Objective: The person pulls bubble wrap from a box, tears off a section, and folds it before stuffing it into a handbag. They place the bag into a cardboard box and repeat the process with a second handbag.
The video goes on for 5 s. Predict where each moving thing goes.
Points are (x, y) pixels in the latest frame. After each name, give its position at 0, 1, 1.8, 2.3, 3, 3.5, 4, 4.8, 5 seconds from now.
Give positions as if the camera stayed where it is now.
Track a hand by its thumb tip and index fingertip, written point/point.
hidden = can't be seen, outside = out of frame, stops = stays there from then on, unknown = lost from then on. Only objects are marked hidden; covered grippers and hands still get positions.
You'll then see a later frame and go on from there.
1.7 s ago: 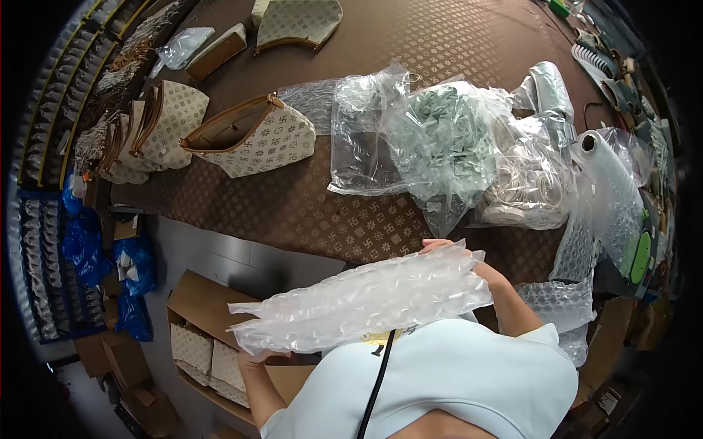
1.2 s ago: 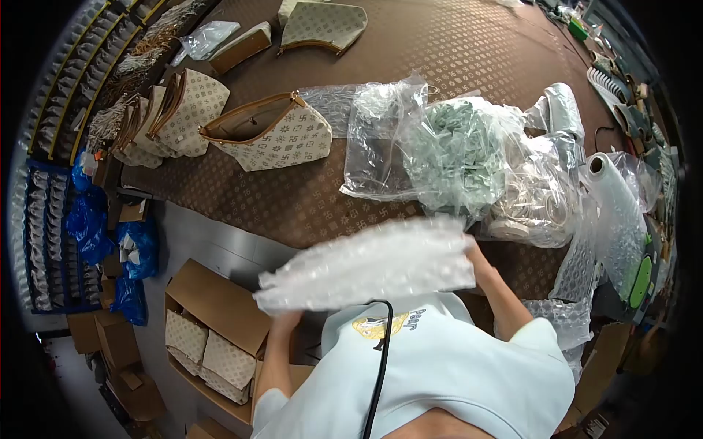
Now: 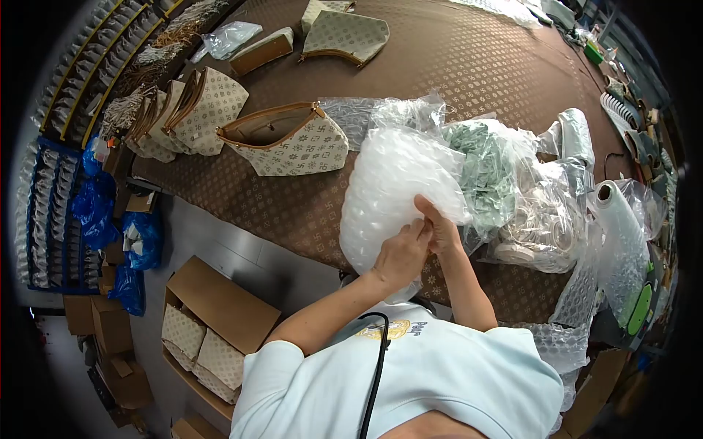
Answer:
folded bubble wrap sheet: (395, 198) (293, 199) (285, 146) (260, 152) (301, 156) (278, 182) (221, 214) (167, 353) (174, 360)
cream patterned handbag with tan trim: (291, 140) (257, 165) (271, 160) (263, 152) (274, 159) (274, 191) (214, 218) (162, 359) (172, 371)
left hand: (422, 248)/(431, 227) (269, 150)/(278, 147) (266, 126)/(262, 113) (263, 142)/(267, 125) (240, 149)/(245, 139) (242, 171)/(244, 161) (189, 231)/(188, 224) (183, 394)/(184, 378) (190, 393)/(196, 380)
right hand: (421, 199)/(421, 189) (285, 158)/(296, 163) (291, 194)/(291, 135) (261, 161)/(241, 117) (258, 163)/(261, 157) (269, 178)/(290, 152) (223, 193)/(224, 184) (153, 340)/(151, 343) (158, 357)/(158, 366)

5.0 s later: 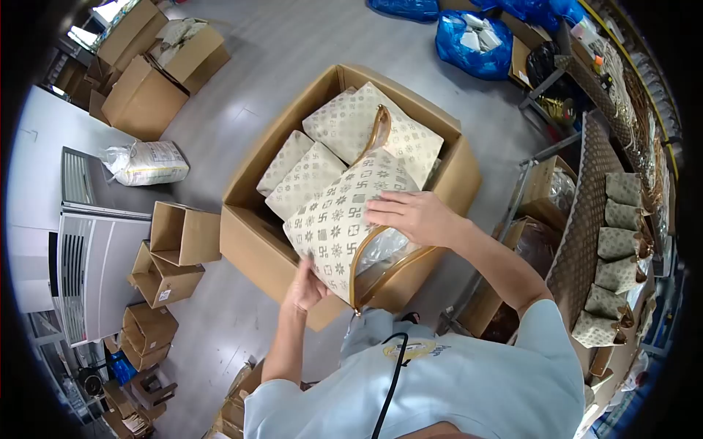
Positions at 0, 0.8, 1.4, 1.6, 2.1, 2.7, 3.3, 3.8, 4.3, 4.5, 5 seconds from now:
folded bubble wrap sheet: (383, 249) (347, 99) (358, 93) (357, 90) (357, 90) hidden hidden hidden hidden hidden hidden
cream patterned handbag with tan trim: (351, 225) (330, 100) (341, 91) (348, 94) (348, 94) hidden hidden hidden hidden hidden hidden
cream patterned handbag with tan trim: (599, 329) (599, 329) (599, 329) (599, 329) (599, 333) (552, 366) (554, 390) (556, 399) (547, 412) (543, 418) (533, 431)
left hand: (299, 252)/(326, 247) (310, 117)/(297, 109) (347, 108)/(334, 96) (363, 100)/(346, 86) (537, 259)/(539, 245) (595, 359)/(591, 359) (577, 392)/(586, 391) (562, 420)/(572, 408) outside outside outside
right hand: (395, 218)/(372, 211) (461, 244)/(463, 237) (471, 290)/(472, 288) (519, 316)/(523, 312) (600, 343)/(607, 339) (538, 386)/(539, 381) (561, 389)/(562, 388) outside outside outside outside

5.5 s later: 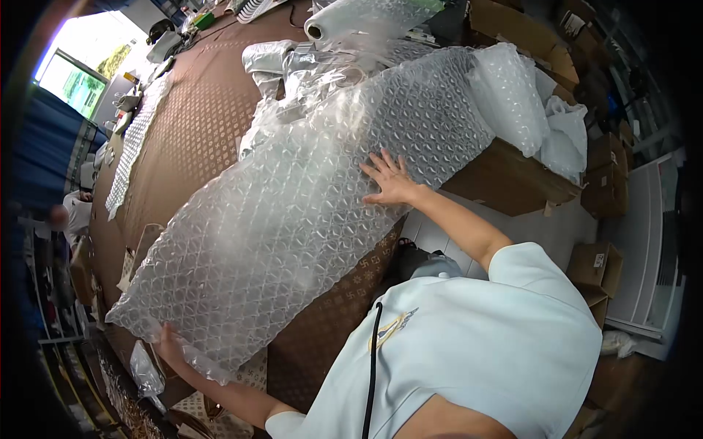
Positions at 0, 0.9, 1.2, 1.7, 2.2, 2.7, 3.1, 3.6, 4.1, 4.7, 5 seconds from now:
bubble wrap sheet: (302, 209) (350, 148) (374, 130) (390, 118) (359, 113) (355, 122) (336, 179) (308, 257) (276, 307) (290, 322) (291, 317)
long bubble wrap strip: (527, 108) (527, 108) (529, 94) (519, 78) (504, 91) (450, 104) stops
left hand: (166, 324)/(169, 328) (313, 95)/(289, 69) (438, 75)/(418, 46) (432, 60)/(426, 58) (310, 52)/(309, 46) (322, 74)/(305, 60) (354, 233)/(324, 224) (287, 322)/(273, 338) (290, 359)/(291, 354) (301, 364)/(296, 366) (303, 365)/(299, 367)
right hand: (364, 204)/(362, 166) (418, 75)/(409, 43) (437, 59)/(434, 49) (446, 63)/(451, 59) (488, 61)/(492, 60) (385, 43)/(370, 18) (383, 19)/(379, 16) (344, 22)/(336, 11) (280, 355)/(273, 337) (298, 324)/(271, 318) (299, 317)/(274, 300)

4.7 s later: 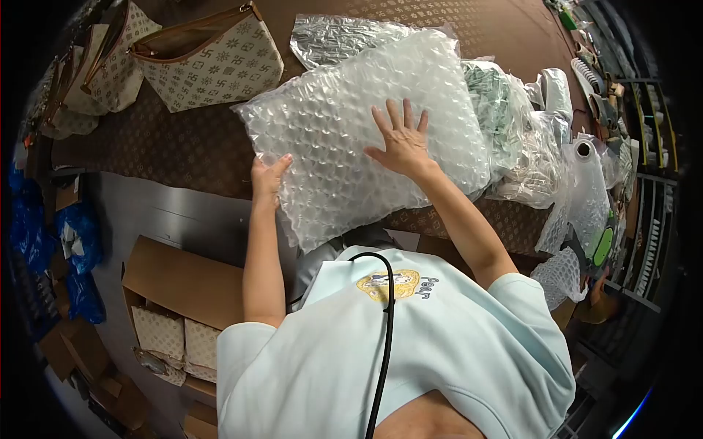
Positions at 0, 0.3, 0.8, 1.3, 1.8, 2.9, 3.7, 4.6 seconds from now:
bubble wrap sheet: (362, 137) (365, 137) (367, 145) (375, 155) (372, 172) (439, 194) (391, 188) (422, 163)
left hand: (291, 157)/(281, 149) (291, 162)/(278, 153) (280, 170)/(275, 157) (267, 187)/(262, 180) (277, 242)/(264, 226) (434, 181)/(394, 88) (323, 167)/(325, 161) (425, 154)/(393, 128)
right hand: (365, 152)/(371, 113) (371, 149)/(387, 113) (456, 132)/(476, 114) (485, 161)/(484, 147) (490, 218)/(487, 203) (464, 193)/(458, 155) (456, 201)/(448, 175) (426, 163)/(461, 131)

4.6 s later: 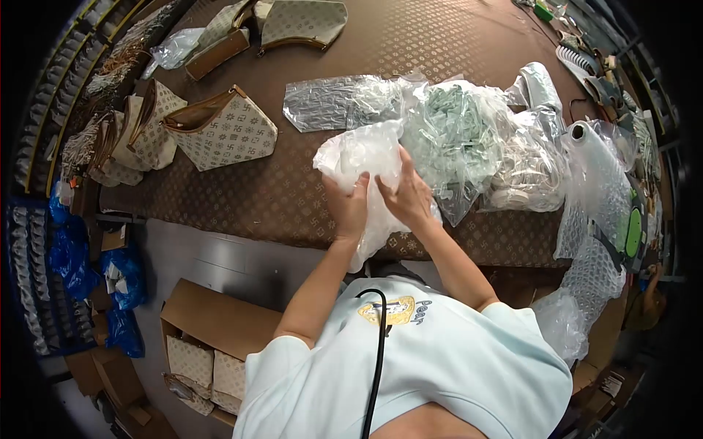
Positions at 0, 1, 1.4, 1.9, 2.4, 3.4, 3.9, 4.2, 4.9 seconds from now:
cream patterned handbag with tan trim: (225, 130) (199, 126) (202, 153) (222, 165) (223, 166) (198, 170) (183, 173) (194, 173) (203, 190)
bubble wrap sheet: (371, 181) (379, 164) (241, 184) (303, 210) (254, 196) (222, 150) (207, 168) (209, 173) (245, 195)
left hand: (370, 172)/(341, 157) (209, 131)/(198, 103) (209, 176)/(214, 174) (198, 143)/(203, 143) (229, 154)/(234, 148) (202, 140)/(195, 139) (204, 156)/(208, 141) (196, 178)/(198, 175) (217, 171)/(220, 170)
right hand: (374, 180)/(403, 145) (397, 158)/(399, 141) (245, 197)/(218, 152) (295, 228)/(277, 188) (235, 163)/(247, 160) (215, 184)/(217, 121) (225, 171)/(212, 135) (227, 177)/(217, 150) (248, 206)/(254, 165)

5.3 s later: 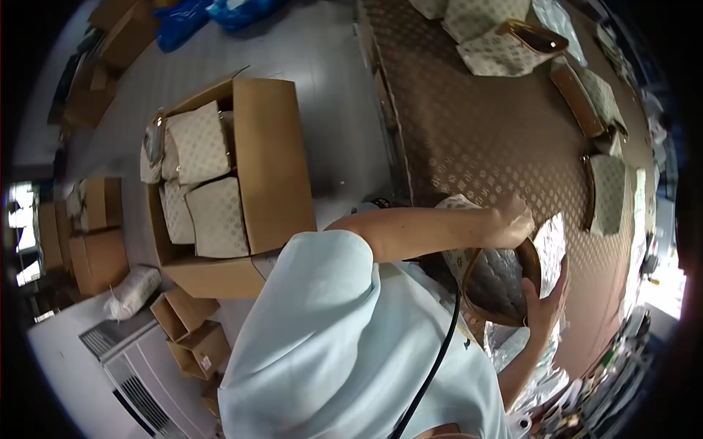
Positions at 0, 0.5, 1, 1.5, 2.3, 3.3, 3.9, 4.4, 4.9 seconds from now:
cream patterned handbag with tan trim: (492, 269) (293, 276) (120, 250) (144, 240) (144, 203) hidden hidden hidden hidden
cream patterned handbag with tan trim: (507, 49) (507, 49) (507, 49) (507, 49) (507, 49) (501, 106) (505, 110) (542, 136) (565, 246)
bubble wrap sheet: (497, 281) (377, 257) (158, 249) hidden hidden hidden hidden hidden hidden
left hand: (512, 233)/(510, 230) (284, 217)/(304, 211) (154, 271)/(157, 272) (174, 242)/(161, 254) (192, 183)/(187, 177) (500, 74)/(495, 74) (534, 65)/(537, 72) (517, 135)/(535, 126) (447, 311)/(471, 315)
right hand: (532, 278)/(561, 257) (415, 224)/(398, 198) (144, 223)/(132, 233) (180, 224)/(169, 223) (464, 72)/(482, 49) (485, 89)/(477, 94) (465, 119)/(467, 116) (434, 309)/(436, 307) (403, 435)/(400, 435)

